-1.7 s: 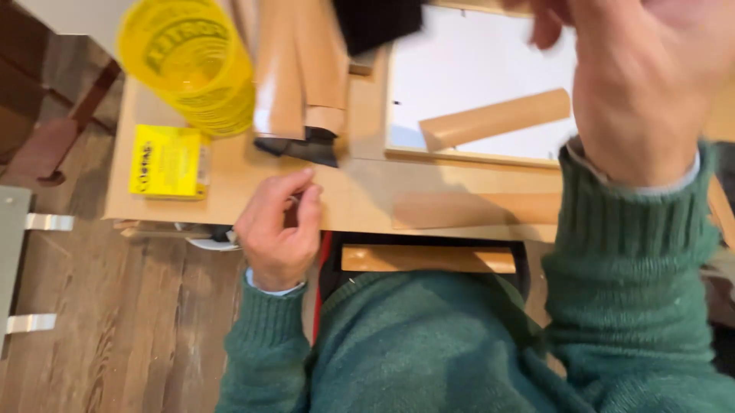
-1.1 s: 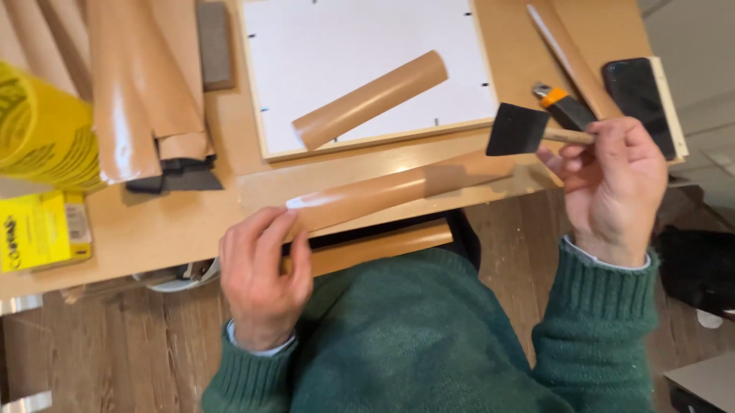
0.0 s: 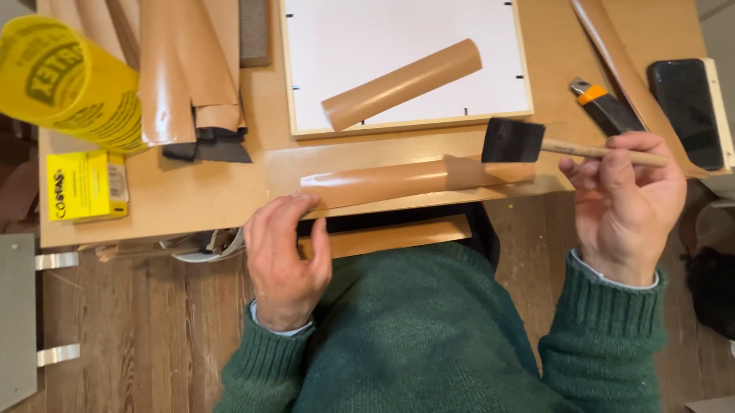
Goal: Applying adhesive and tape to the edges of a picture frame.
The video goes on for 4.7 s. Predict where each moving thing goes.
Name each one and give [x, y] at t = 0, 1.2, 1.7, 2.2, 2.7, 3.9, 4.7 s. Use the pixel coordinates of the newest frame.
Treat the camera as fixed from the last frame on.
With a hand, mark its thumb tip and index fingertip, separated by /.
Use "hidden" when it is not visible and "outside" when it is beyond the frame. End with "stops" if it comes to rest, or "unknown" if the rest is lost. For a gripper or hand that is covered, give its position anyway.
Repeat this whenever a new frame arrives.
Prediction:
black foam brush with wooden handle: [554, 146] [411, 160] [611, 135] [449, 150] [422, 160] [573, 165] [270, 182]
left hand: [318, 219]/[309, 198] [317, 220]/[309, 202] [310, 212]/[301, 194] [220, 171]/[215, 162] [215, 165]/[213, 156] [212, 166]/[206, 153] [176, 168]/[182, 160]
right hand: [619, 155]/[616, 159] [435, 149]/[441, 142] [639, 111]/[647, 113] [482, 132]/[479, 131] [459, 145]/[455, 139] [632, 153]/[634, 145] [269, 205]/[292, 191]

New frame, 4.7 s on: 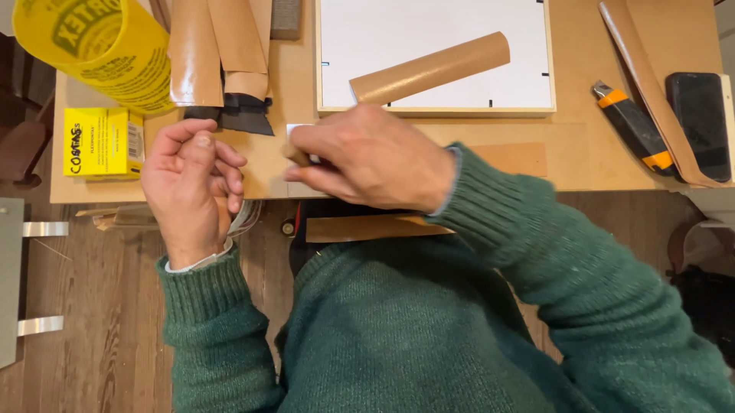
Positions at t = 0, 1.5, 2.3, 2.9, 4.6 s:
black foam brush with wooden handle: [299, 154] [303, 136] [351, 171] [462, 136] [40, 32]
left hand: [201, 133]/[207, 126] [181, 136]/[188, 124] [180, 135]/[186, 123] [193, 134]/[197, 123] [203, 149]/[205, 137]
right hand: [296, 176]/[318, 165] [294, 153]/[321, 149] [353, 150]/[357, 155] [503, 116]/[492, 121] outside

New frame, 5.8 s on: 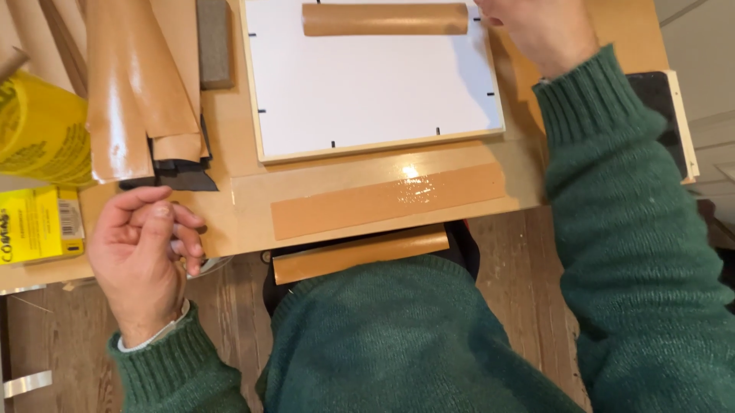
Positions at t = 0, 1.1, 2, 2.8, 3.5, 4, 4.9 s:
long brown paper tape strip: [390, 201] [390, 201] [383, 197] [385, 198] [382, 196] [361, 139] [380, 133]
left hand: [162, 203]/[164, 194] [156, 191]/[160, 190] [160, 196]/[161, 193] [158, 198]/[158, 189] [173, 206]/[169, 201] [307, 240]/[274, 203] [258, 143]/[234, 118]
right hand: outside/[485, 12] [545, 158]/[531, 160] [503, 183]/[503, 166] [513, 172]/[501, 165] [493, 170]/[487, 161] unknown

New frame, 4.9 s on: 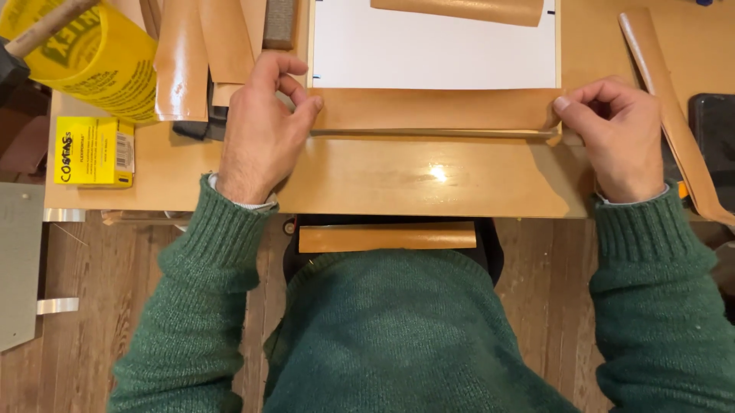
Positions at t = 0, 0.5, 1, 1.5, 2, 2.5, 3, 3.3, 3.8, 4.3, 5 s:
left hand: [315, 99]/[297, 69] [315, 99]/[299, 69] [404, 194]/[367, 138] [420, 204]/[375, 133] [420, 203]/[377, 132] [417, 202]/[374, 132] [383, 186]/[317, 121] [425, 190]/[369, 119] [526, 235]/[503, 147] [504, 222]/[478, 141] [533, 230]/[517, 148]
right hand: [561, 103]/[564, 108] [562, 106]/[563, 110] [568, 101]/[567, 112] [569, 98]/[566, 107] [567, 96]/[565, 105] [569, 97]/[567, 106] [570, 98]/[570, 107] [568, 99]/[568, 108] [568, 103]/[568, 106] [557, 111]/[560, 113] [553, 120]/[571, 106]

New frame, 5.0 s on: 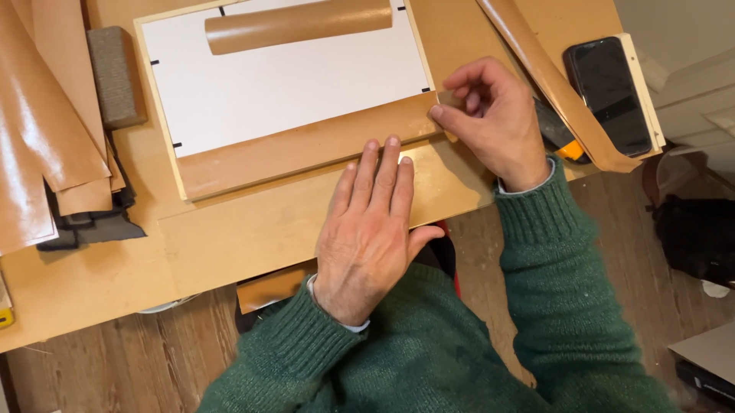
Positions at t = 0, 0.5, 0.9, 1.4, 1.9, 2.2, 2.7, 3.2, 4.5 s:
long brown paper tape strip: [312, 145] [308, 142] [311, 139] [298, 150] stops
left hand: [443, 232]/[401, 156] [478, 220]/[444, 140] [486, 213]/[450, 135] [372, 246]/[315, 177] [228, 221]/[149, 188] [227, 202]/[122, 169] [208, 194]/[132, 161] [142, 187]/[129, 188] [181, 174]/[163, 188]
right hand: [437, 109]/[449, 90] [455, 92]/[469, 71] [447, 97]/[459, 77] [438, 98]/[450, 89] [450, 87]/[462, 80] [449, 99]/[464, 92] [428, 149]/[436, 144] [416, 147]/[424, 132] [343, 163]/[353, 152]

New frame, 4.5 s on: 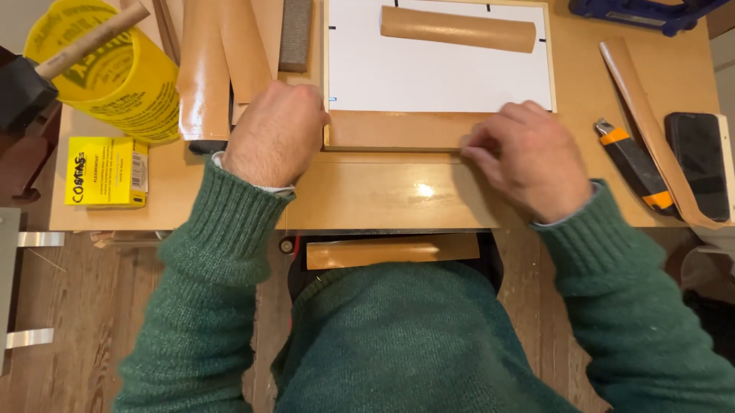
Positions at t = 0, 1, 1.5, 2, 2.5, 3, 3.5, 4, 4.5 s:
dark grey folded cloth: [207, 147] [207, 147] [207, 147] [207, 147] [207, 147] [207, 147] [207, 147] [207, 147] [239, 142]
left hand: [326, 119]/[304, 126] [324, 120]/[307, 125] [332, 112]/[314, 119] [331, 109]/[314, 116] [325, 114]/[310, 118] [332, 111]/[317, 116] [311, 144]/[302, 148] [237, 213]/[232, 203] [247, 164]/[232, 152]
right hand: [468, 153]/[481, 147] [382, 152]/[400, 149] [535, 149]/[548, 143] [538, 152]/[549, 144] [345, 148]/[364, 143] [431, 184]/[456, 130] [598, 226]/[601, 223] [513, 251]/[509, 275] [492, 268]/[498, 284]

